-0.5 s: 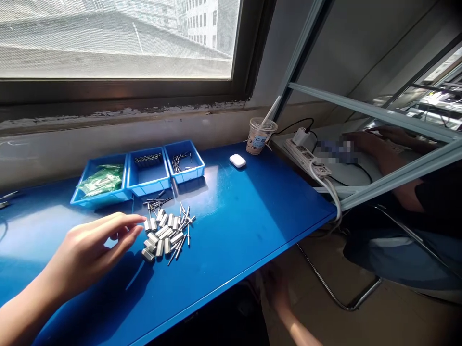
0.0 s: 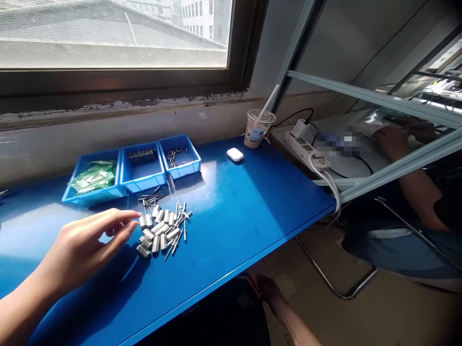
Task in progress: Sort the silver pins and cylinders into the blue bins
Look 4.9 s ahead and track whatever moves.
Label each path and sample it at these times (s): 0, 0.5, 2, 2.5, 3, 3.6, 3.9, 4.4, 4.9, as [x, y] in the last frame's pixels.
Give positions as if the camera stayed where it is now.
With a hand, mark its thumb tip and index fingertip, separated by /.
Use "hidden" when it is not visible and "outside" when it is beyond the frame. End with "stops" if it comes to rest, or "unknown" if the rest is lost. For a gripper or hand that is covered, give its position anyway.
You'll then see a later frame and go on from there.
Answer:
crumpled white tissue: hidden hidden hidden hidden [286, 193] [248, 161] stops
thin silver pin: hidden hidden hidden hidden hidden hidden hidden [176, 207] [169, 172]
left hand: [133, 226]/[143, 221] [132, 224]/[137, 219] [131, 226]/[140, 221] [131, 225]/[139, 219] [131, 222]/[139, 219] [129, 219]/[137, 216] [128, 219]/[135, 215] [133, 221]/[139, 217] [130, 217]/[136, 215]

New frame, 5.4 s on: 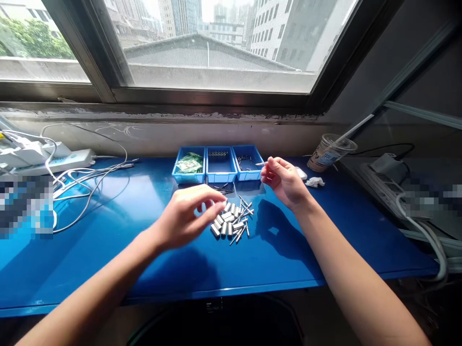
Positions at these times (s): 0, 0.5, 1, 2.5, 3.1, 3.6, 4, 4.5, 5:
right hand: [267, 159]/[268, 168] [269, 157]/[274, 169] [269, 156]/[265, 165] [233, 194]/[232, 194] [235, 196]/[234, 194] [234, 198]/[232, 196] [234, 198]/[232, 199] [238, 198]/[238, 200] [238, 201]/[240, 202]

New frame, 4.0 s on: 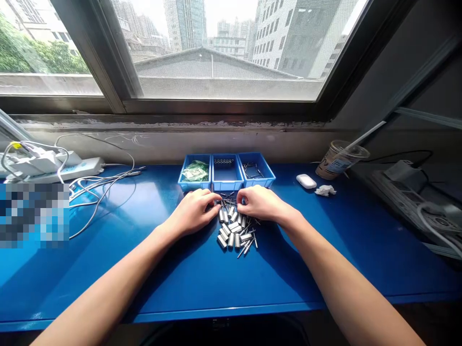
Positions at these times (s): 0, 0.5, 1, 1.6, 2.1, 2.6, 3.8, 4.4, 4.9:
thin silver pin: hidden hidden hidden hidden [241, 203] [229, 203] [222, 202] [231, 184] [259, 171]
right hand: [241, 206]/[239, 207] [245, 207]/[245, 209] [246, 210]/[247, 210] [249, 210]/[250, 210] [246, 205]/[247, 205] [235, 203]/[236, 204] [222, 206]/[228, 207] [237, 185]/[236, 185] [259, 169]/[268, 181]

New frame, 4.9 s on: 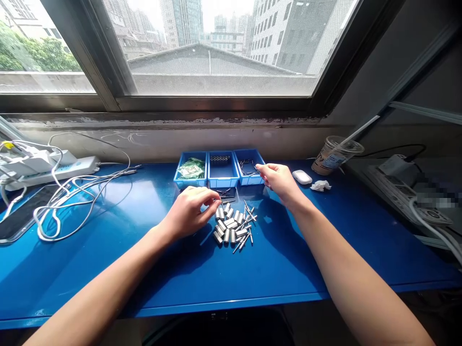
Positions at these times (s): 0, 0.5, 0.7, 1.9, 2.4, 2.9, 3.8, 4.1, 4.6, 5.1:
silver cylinder: [227, 208] [227, 208] [227, 208] [227, 208] [227, 208] [226, 208] [226, 203] [228, 201] [221, 197] [217, 188]

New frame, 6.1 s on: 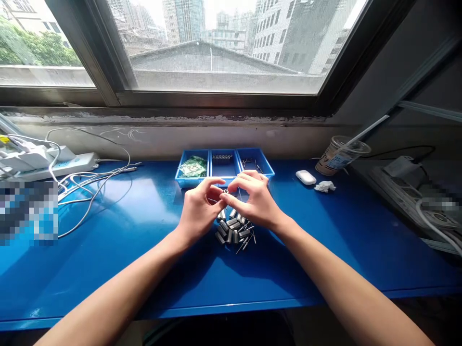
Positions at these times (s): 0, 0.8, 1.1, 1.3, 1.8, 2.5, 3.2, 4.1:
left hand: [229, 197]/[226, 185] [230, 194]/[230, 200] [230, 195]/[231, 200] [232, 198]/[232, 201] [233, 198]/[233, 202] [237, 204]/[238, 207] [237, 207]/[239, 209] [234, 204]/[236, 206]
right hand: [221, 196]/[228, 196] [233, 164]/[229, 164] [232, 167]/[230, 168] [231, 166]/[229, 165] [233, 162]/[232, 160] [236, 159]/[233, 156] stops

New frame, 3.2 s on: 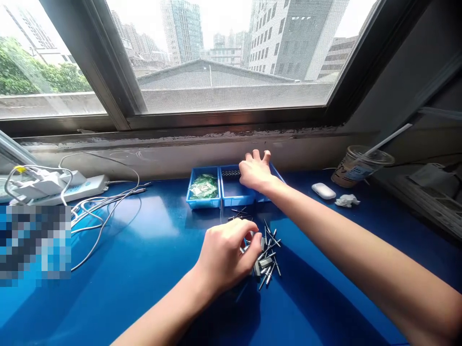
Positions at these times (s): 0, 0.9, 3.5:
right hand: [248, 174]/[244, 172] [246, 172]/[242, 170] [281, 197]/[271, 195]

